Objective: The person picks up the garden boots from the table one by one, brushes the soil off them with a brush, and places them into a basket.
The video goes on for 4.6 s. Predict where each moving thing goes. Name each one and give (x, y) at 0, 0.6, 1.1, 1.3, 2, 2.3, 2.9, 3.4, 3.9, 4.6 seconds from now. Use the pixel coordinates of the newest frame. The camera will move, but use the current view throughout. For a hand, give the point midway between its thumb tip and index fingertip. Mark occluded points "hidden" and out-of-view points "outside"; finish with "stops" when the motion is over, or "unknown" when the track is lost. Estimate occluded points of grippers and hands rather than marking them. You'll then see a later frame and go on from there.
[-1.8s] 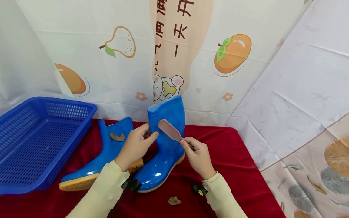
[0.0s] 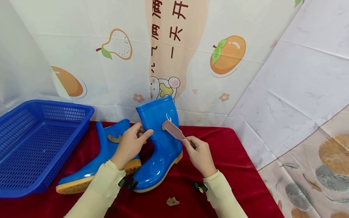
small brown soil clump: (164, 127) (165, 126) (164, 126) (165, 126) (182, 163) stops

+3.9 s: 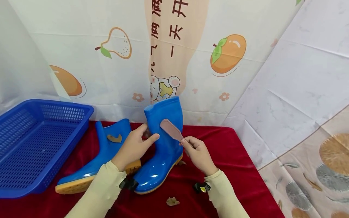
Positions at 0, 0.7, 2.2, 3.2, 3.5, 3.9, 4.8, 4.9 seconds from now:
blue rubber boot: (165, 145) (163, 143) (167, 147) (164, 139) (155, 126) (149, 120) (128, 110) (115, 105)
pink cleaning brush: (174, 132) (177, 132) (192, 127) (189, 128) stops
left hand: (154, 132) (152, 132) (163, 139) (159, 136) (151, 128) (143, 124) (118, 112) (107, 108)
right hand: (180, 145) (182, 146) (195, 146) stops

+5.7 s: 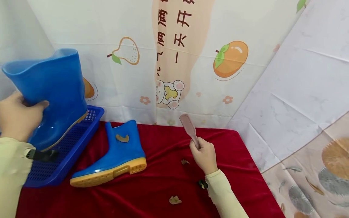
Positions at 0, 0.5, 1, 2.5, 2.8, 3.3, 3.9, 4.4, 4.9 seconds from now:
blue rubber boot: (55, 101) (58, 119) stops
blue rubber boot: (117, 155) (117, 155) (117, 155) (117, 155) (117, 155) (116, 146) (127, 134) (132, 143) (132, 144)
pink cleaning brush: (190, 130) (191, 129) (190, 131) (183, 132) stops
flat brown soil clump: (123, 139) (123, 139) (123, 139) (123, 139) (123, 139) (122, 136) (135, 121) (136, 129) (139, 129)
left hand: (37, 99) (34, 121) (50, 92) (122, 132) (117, 138) (110, 136) (120, 120) (130, 129) (135, 129)
right hand: (195, 147) (195, 147) (195, 147) (190, 148) stops

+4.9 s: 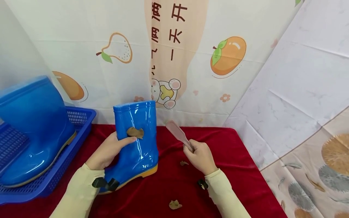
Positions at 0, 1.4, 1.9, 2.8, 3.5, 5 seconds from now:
blue rubber boot: (134, 151) (142, 153) (142, 153) (141, 146) (141, 146) (144, 149)
pink cleaning brush: (179, 134) (164, 131) (165, 132) (169, 133) (171, 126) (157, 132)
flat brown soil clump: (135, 133) (146, 135) (147, 134) (145, 126) (146, 128) (146, 132)
left hand: (131, 132) (138, 133) (136, 140) (131, 129) (132, 130) (137, 132)
right hand: (189, 151) (172, 142) (171, 143) (170, 142) (175, 134) (164, 141)

